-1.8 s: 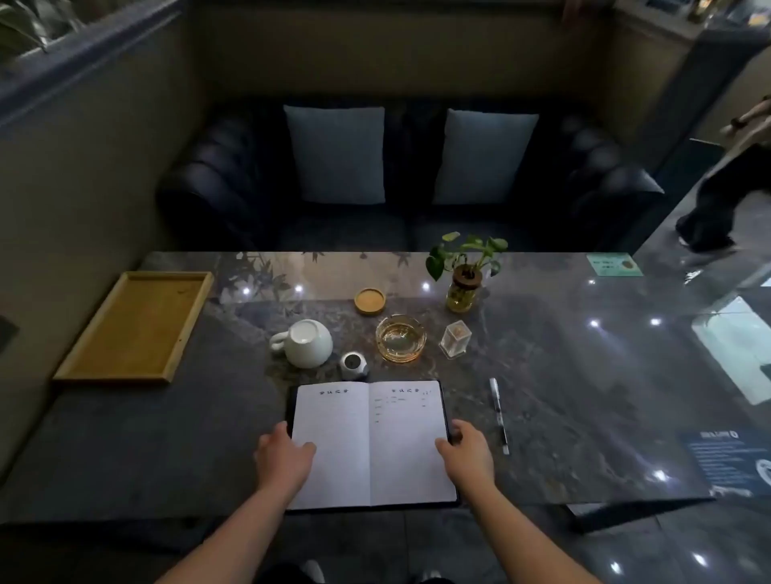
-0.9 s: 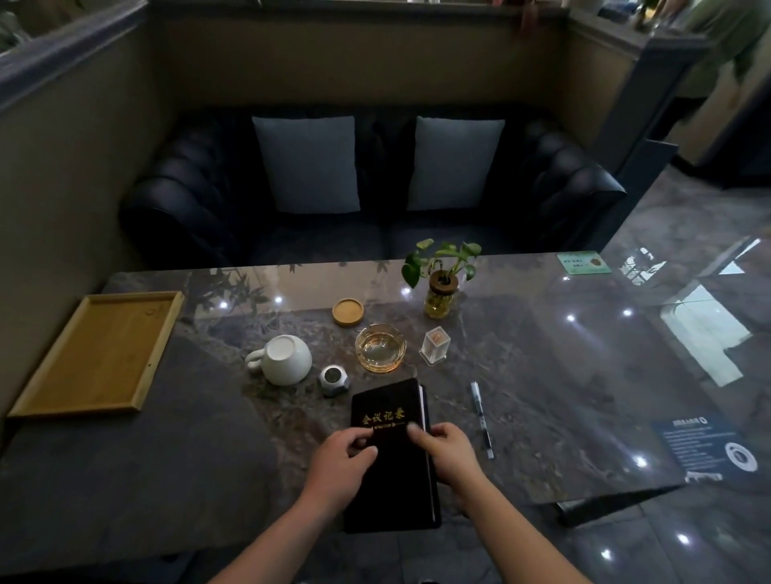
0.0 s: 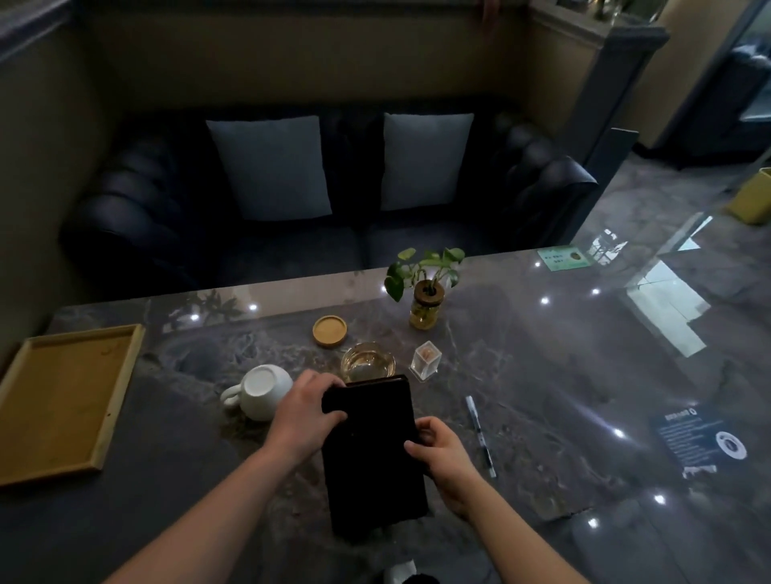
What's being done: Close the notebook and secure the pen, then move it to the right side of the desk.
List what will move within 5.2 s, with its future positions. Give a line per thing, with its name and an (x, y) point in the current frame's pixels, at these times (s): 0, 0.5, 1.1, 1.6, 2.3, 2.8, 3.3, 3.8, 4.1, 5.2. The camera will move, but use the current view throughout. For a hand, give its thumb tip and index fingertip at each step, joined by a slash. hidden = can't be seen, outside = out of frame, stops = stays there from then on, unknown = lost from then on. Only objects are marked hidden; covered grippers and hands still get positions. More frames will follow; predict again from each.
black notebook with gold lettering: (373, 455) (375, 451) (377, 457) (378, 457) (377, 458) (377, 461) (377, 462) (377, 457) (406, 451) (568, 388)
white and black pen: (481, 436) (474, 406) (429, 348) (376, 370) (361, 390) (360, 390) hidden hidden hidden hidden
left hand: (346, 415)/(346, 388) (347, 415)/(348, 389) (345, 423)/(349, 399) (343, 420)/(351, 401) (343, 422)/(351, 400) (345, 418)/(351, 397) (348, 417)/(348, 383) (350, 420)/(351, 388) (382, 406)/(383, 378) (513, 389)/(501, 359)
right hand: (404, 449)/(403, 433) (464, 405)/(470, 397) (432, 340)/(435, 315) (376, 371)/(374, 351) (370, 376)/(360, 375) (358, 394)/(358, 380) (363, 395)/(353, 389) (404, 403)/(415, 379) (432, 417)/(430, 406) (540, 410)/(556, 381)

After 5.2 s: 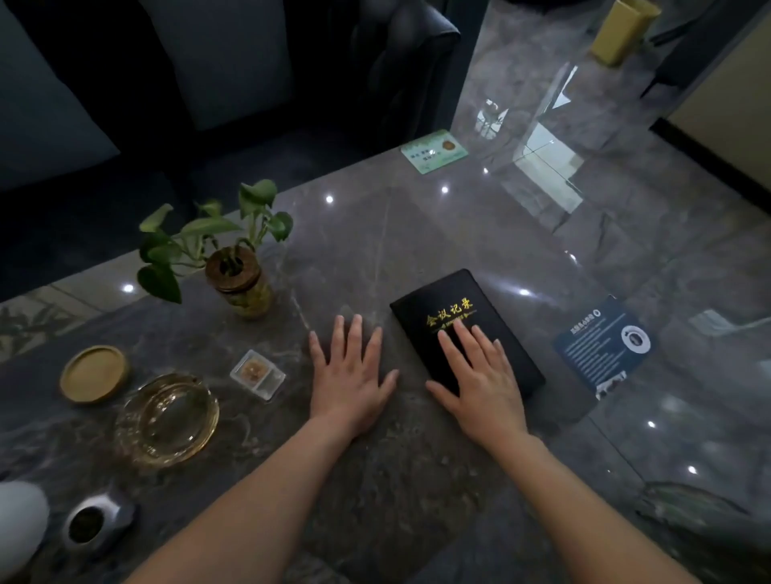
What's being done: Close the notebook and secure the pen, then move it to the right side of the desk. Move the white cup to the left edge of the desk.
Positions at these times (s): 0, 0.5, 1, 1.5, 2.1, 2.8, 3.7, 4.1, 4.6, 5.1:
black notebook with gold lettering: (464, 331) (485, 268) (504, 237) (505, 237) (484, 240) (484, 240) (484, 240) (484, 240) (484, 240) hidden
white ceramic cup: (17, 525) (17, 525) (17, 525) (17, 525) (17, 525) (17, 525) (9, 545) outside outside outside
left hand: (395, 367)/(375, 325) (401, 355)/(378, 318) (395, 358)/(377, 323) (396, 358)/(378, 321) (353, 462)/(345, 415) outside outside outside outside outside
right hand: (433, 382)/(446, 335) (464, 307)/(471, 265) (483, 270)/(490, 231) (483, 269)/(491, 231) (376, 369)/(379, 347) (163, 559)/(167, 517) (166, 556)/(174, 510) (168, 555)/(176, 510) (171, 555)/(177, 512) (164, 557)/(176, 511)

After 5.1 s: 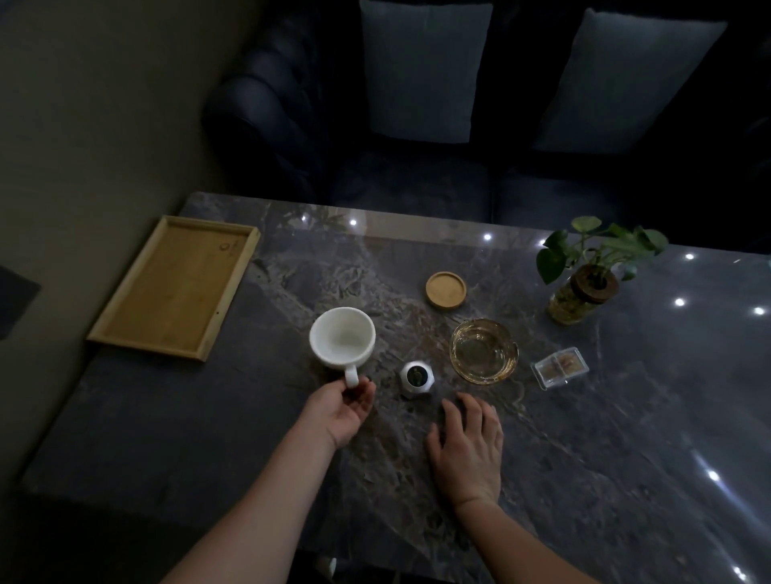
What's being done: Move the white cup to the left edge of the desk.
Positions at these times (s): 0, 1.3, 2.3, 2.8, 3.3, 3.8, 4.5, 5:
white ceramic cup: (342, 338) (347, 341) (174, 383) (114, 384) (122, 386) (109, 390) (92, 396) (91, 396)
left hand: (357, 381)/(367, 380) (245, 437)/(219, 417) (171, 440)/(136, 430) (169, 441)/(134, 428) stops
right hand: (434, 429)/(448, 408) (349, 379)/(358, 391) (191, 399)/(194, 403) (123, 394)/(133, 396) (132, 398)/(136, 397) (112, 401)/(115, 382) (91, 405)/(103, 386) (86, 407)/(101, 387)

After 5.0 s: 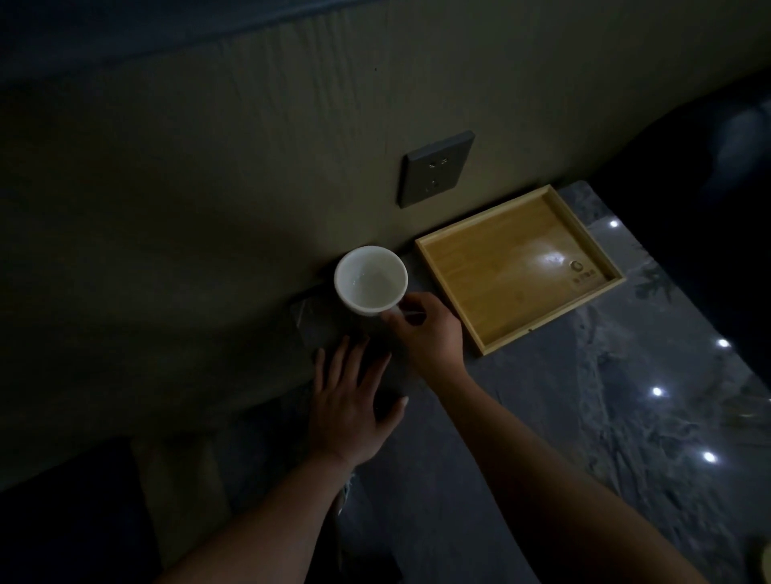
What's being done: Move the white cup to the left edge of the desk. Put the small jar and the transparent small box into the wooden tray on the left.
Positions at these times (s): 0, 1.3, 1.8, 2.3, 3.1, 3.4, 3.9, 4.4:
small silver jar with dark top: outside outside outside outside outside outside (564, 400) (537, 299)
small transparent box: outside outside outside outside outside outside (714, 516) (642, 319)
left hand: (402, 394)/(384, 351) outside outside outside outside outside/(677, 582) (574, 439)/(581, 389) (554, 317)/(543, 280)
right hand: (388, 310)/(401, 298) outside outside outside outside outside (670, 510)/(702, 511) (614, 327)/(641, 329)

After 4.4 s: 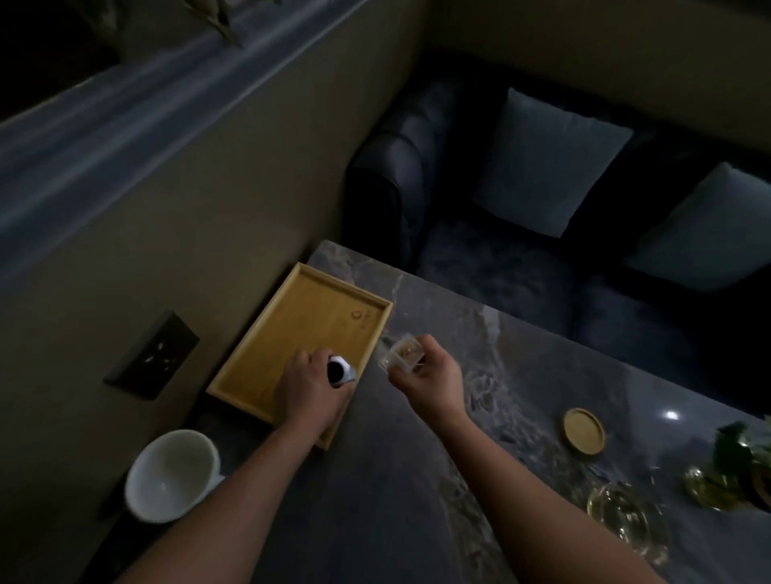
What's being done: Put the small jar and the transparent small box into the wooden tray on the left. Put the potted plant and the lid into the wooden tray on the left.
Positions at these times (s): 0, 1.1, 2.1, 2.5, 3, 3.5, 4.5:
small transparent box: (401, 354) (361, 309) (368, 308) stops
left hand: (356, 381)/(333, 354) (350, 419)/(321, 393) (354, 422)/(323, 394) (356, 425)/(324, 394) (379, 452)/(382, 411) (536, 491)/(538, 453) (594, 454)/(587, 404)
right hand: (390, 371)/(406, 361) (352, 324)/(361, 304) (359, 322)/(371, 296) (379, 337)/(390, 301) (468, 406)/(481, 387) (686, 525)/(697, 508) (709, 482)/(747, 483)

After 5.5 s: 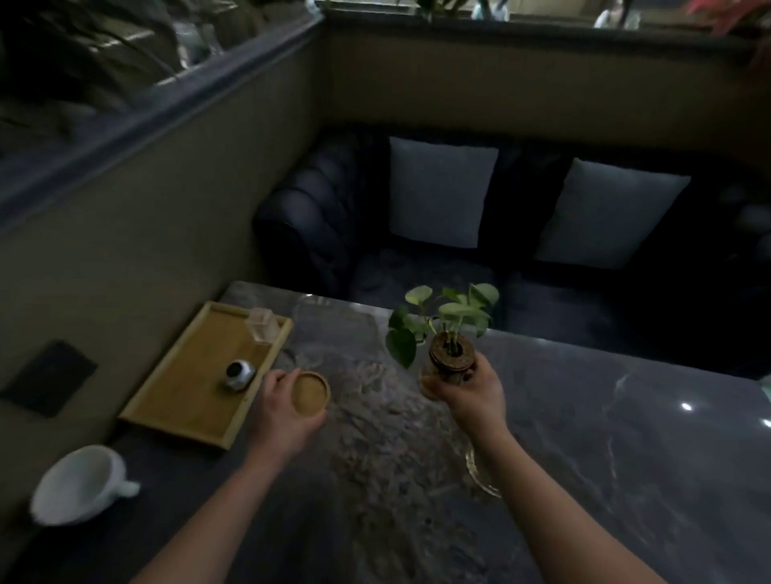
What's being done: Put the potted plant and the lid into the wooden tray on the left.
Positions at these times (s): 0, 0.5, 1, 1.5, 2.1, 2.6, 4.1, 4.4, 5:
round wooden lid: (308, 393) (207, 370) (219, 331) (221, 336) (221, 336) hidden hidden hidden hidden
small green plant in glass pot: (449, 360) (326, 329) (297, 299) (269, 271) (190, 288) (195, 301) (194, 296) stops
left hand: (326, 409)/(299, 371) (224, 382)/(195, 358) (226, 338)/(207, 322) (214, 341)/(195, 322) (214, 414)/(202, 397) (215, 419)/(206, 396) stops
right hand: (422, 383)/(450, 358) (311, 355)/(332, 333) (288, 328)/(308, 302) (262, 300)/(283, 273) (185, 309)/(206, 284) (195, 319)/(213, 301) (194, 319)/(211, 297) (197, 318)/(217, 295) (247, 363)/(255, 350)

